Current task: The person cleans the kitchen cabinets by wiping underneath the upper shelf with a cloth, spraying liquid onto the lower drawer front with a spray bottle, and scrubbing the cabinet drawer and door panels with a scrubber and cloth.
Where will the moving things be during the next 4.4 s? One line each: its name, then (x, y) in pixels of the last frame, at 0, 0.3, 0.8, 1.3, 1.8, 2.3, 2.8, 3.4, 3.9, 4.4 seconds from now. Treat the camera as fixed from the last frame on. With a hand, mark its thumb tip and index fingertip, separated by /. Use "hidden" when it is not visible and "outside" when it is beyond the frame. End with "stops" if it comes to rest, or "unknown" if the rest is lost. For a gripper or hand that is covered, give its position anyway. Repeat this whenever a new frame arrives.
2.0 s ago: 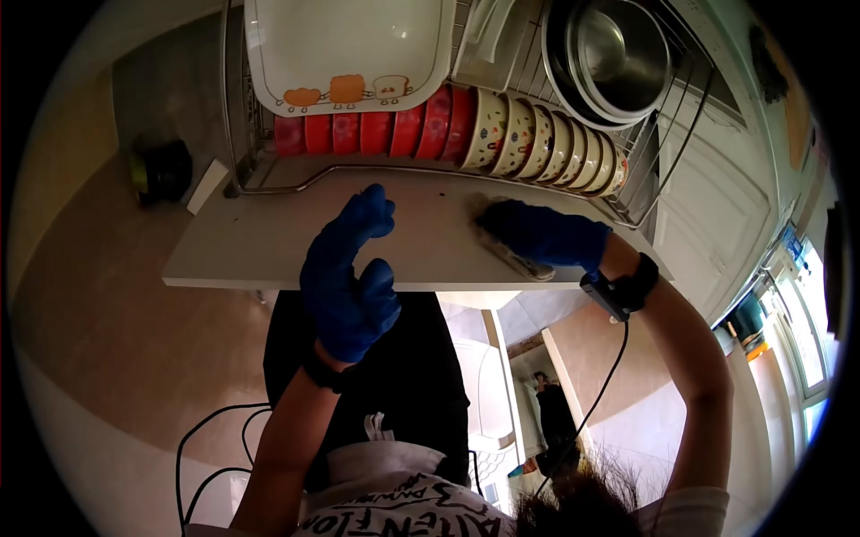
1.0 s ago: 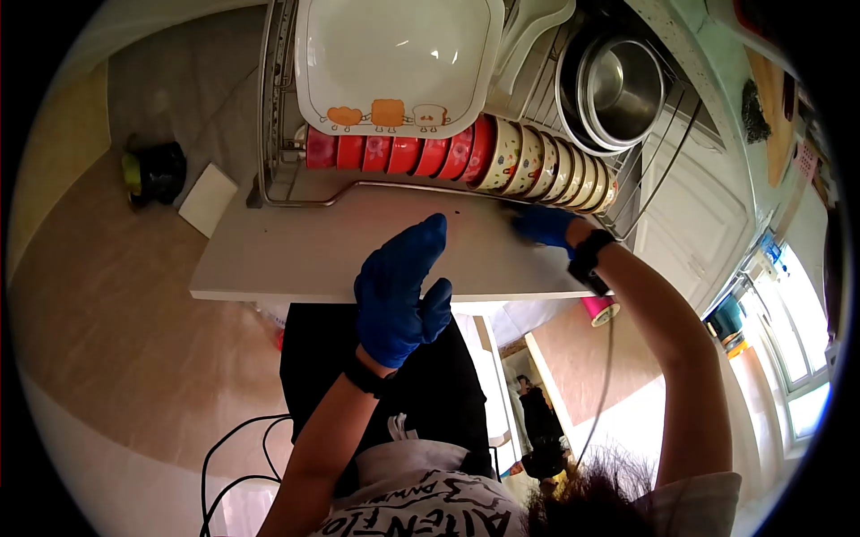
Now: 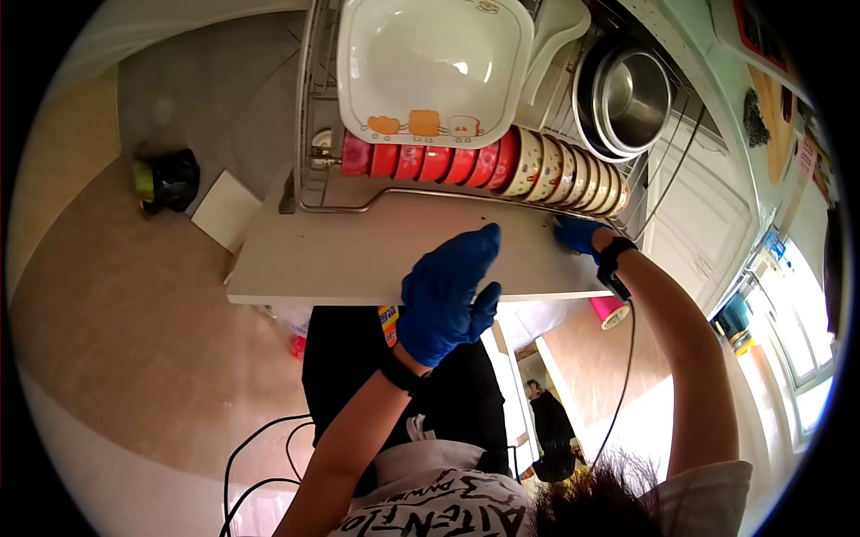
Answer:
beige cleaning cloth: (558, 223) (535, 222) (479, 220) (405, 220) (372, 226) (513, 246) (260, 247) (341, 251) (359, 245) (313, 254)
left hand: (497, 274)/(493, 241) (460, 301)/(450, 253) (238, 281)/(256, 228) (241, 286)/(253, 229) (244, 296)/(249, 238) (228, 303)/(228, 239) (173, 351)/(170, 308) (187, 317)/(181, 248) (180, 269)/(185, 219) (188, 267)/(174, 219)
right hand: (552, 226)/(549, 223) (464, 215)/(467, 210) (392, 215)/(393, 201) (412, 225)/(392, 214) (370, 256)/(355, 232) (494, 267)/(483, 256) (225, 312)/(225, 295) (342, 268)/(335, 250) (352, 235)/(343, 219) (290, 244)/(291, 225)

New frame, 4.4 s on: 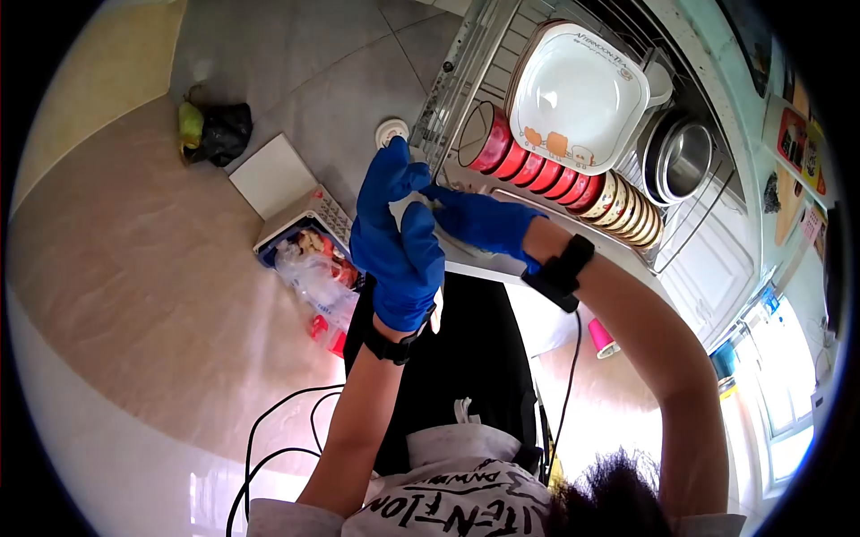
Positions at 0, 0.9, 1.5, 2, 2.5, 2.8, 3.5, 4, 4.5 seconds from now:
beige cleaning cloth: (450, 228) (566, 230) (552, 235) (536, 228) (638, 274) (568, 245) (613, 265) (652, 284) (597, 253)
left hand: (419, 199)/(388, 146) (426, 198)/(426, 164) (426, 275)/(396, 200) (561, 263)/(545, 228) (613, 272)/(600, 236) (617, 263)/(597, 231) (611, 286)/(587, 227) (608, 285)/(593, 229) (597, 273)/(586, 225)
right hand: (435, 214)/(425, 197) (553, 236)/(543, 230) (558, 259)/(548, 247) (519, 259)/(510, 251) (630, 281)/(626, 272) (568, 249)/(548, 237) (609, 281)/(598, 272) (637, 287)/(634, 285) (589, 276)/(581, 263)

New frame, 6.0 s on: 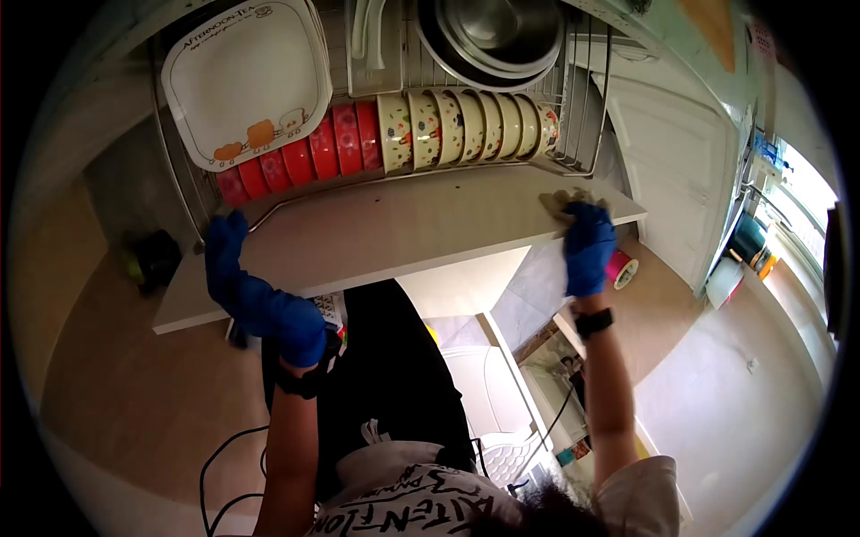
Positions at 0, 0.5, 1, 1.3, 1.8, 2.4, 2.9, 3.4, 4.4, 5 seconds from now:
beige cleaning cloth: (570, 204) (547, 204) (508, 208) (524, 202) (509, 198) (506, 199) (489, 203) (494, 198) (480, 220) (491, 244)
left hand: (245, 284)/(235, 220) (277, 276)/(264, 228) (281, 263)/(272, 218) (279, 264)/(296, 236) (281, 259)/(269, 243) (276, 280)/(290, 241) (268, 302)/(293, 217) (254, 286)/(266, 220) (253, 268)/(250, 228) (247, 305)/(231, 261)
right hand: (550, 219)/(544, 210) (535, 228)/(531, 213) (526, 222)/(515, 203) (547, 222)/(528, 209) (529, 220)/(514, 211) (522, 226)/(505, 215) (510, 247)/(495, 220) (508, 245)/(493, 220) (484, 245)/(483, 244) (493, 249)/(491, 256)

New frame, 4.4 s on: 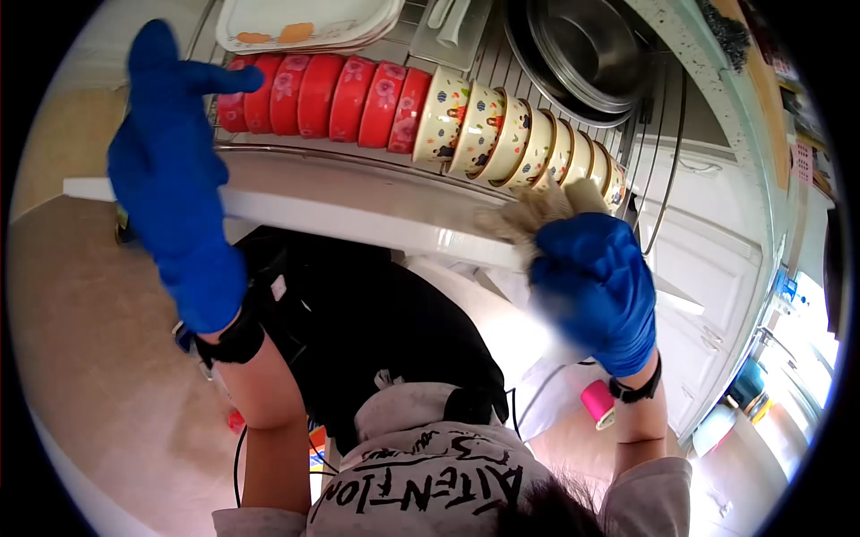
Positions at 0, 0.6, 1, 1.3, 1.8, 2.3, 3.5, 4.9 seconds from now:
beige cleaning cloth: (544, 217) (562, 248) (548, 266) (550, 256) (265, 220) (141, 214) (138, 224) (290, 213)
left hand: (170, 56)/(214, 41) (117, 85)/(161, 35) (49, 124)/(99, 95) unknown
right hand: (535, 268)/(538, 259) (555, 270)/(559, 269) (546, 273)/(550, 262) (555, 285)/(555, 285) (274, 235)/(252, 222) (151, 224)/(136, 214) (138, 230)/(124, 206) (249, 210)/(265, 156)

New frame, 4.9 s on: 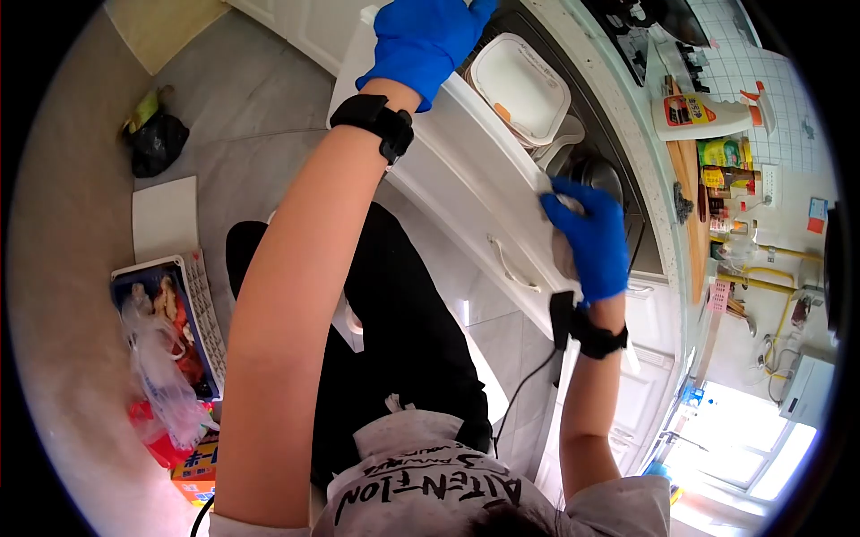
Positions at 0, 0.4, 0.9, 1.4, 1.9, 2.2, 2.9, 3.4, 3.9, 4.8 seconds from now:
beige cleaning cloth: (560, 208) (556, 203) (395, 29) (576, 248) (518, 169) (589, 272) (594, 266) (567, 231) (583, 231) (599, 254)
left hand: (484, 3)/(448, 18) (472, 10)/(459, 4) outside (535, 32)/(508, 42) (550, 78)/(498, 70) (548, 78)/(494, 70) (551, 78)/(505, 87) stops
right hand: (544, 193)/(549, 178) (537, 188)/(545, 166) (393, 39)/(411, 29) (568, 244)/(574, 221) (515, 182)/(522, 159) (583, 271)/(588, 247) (584, 259)/(595, 246) (566, 231)/(569, 217) (569, 242)/(576, 227) (577, 262)/(585, 246)

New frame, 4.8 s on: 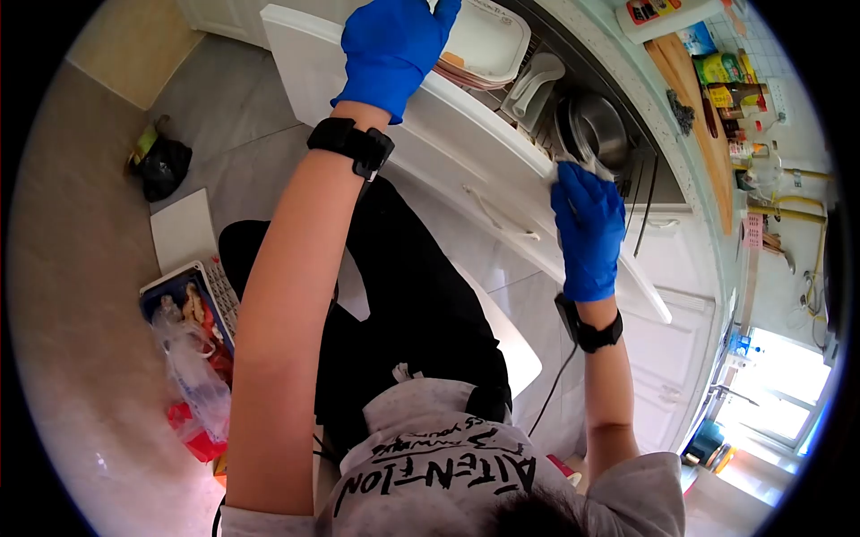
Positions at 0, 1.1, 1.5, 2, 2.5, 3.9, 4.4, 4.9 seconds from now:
beige cleaning cloth: (575, 166) (425, 76) (480, 110) (610, 202) (595, 182) (602, 190) (597, 184) (610, 189)
left hand: outside/(413, 26) outside/(371, 6) outside/(372, 10) outside (581, 66)/(543, 81) (578, 75)/(523, 87) (575, 78)/(520, 82) (574, 72)/(522, 79)
right hand: (552, 182)/(555, 160) (428, 82)/(431, 71) (459, 96)/(462, 76) (599, 210)/(606, 190) (592, 190)/(595, 176) (594, 194)/(598, 178) (587, 181)/(591, 170) (597, 185)/(601, 173)

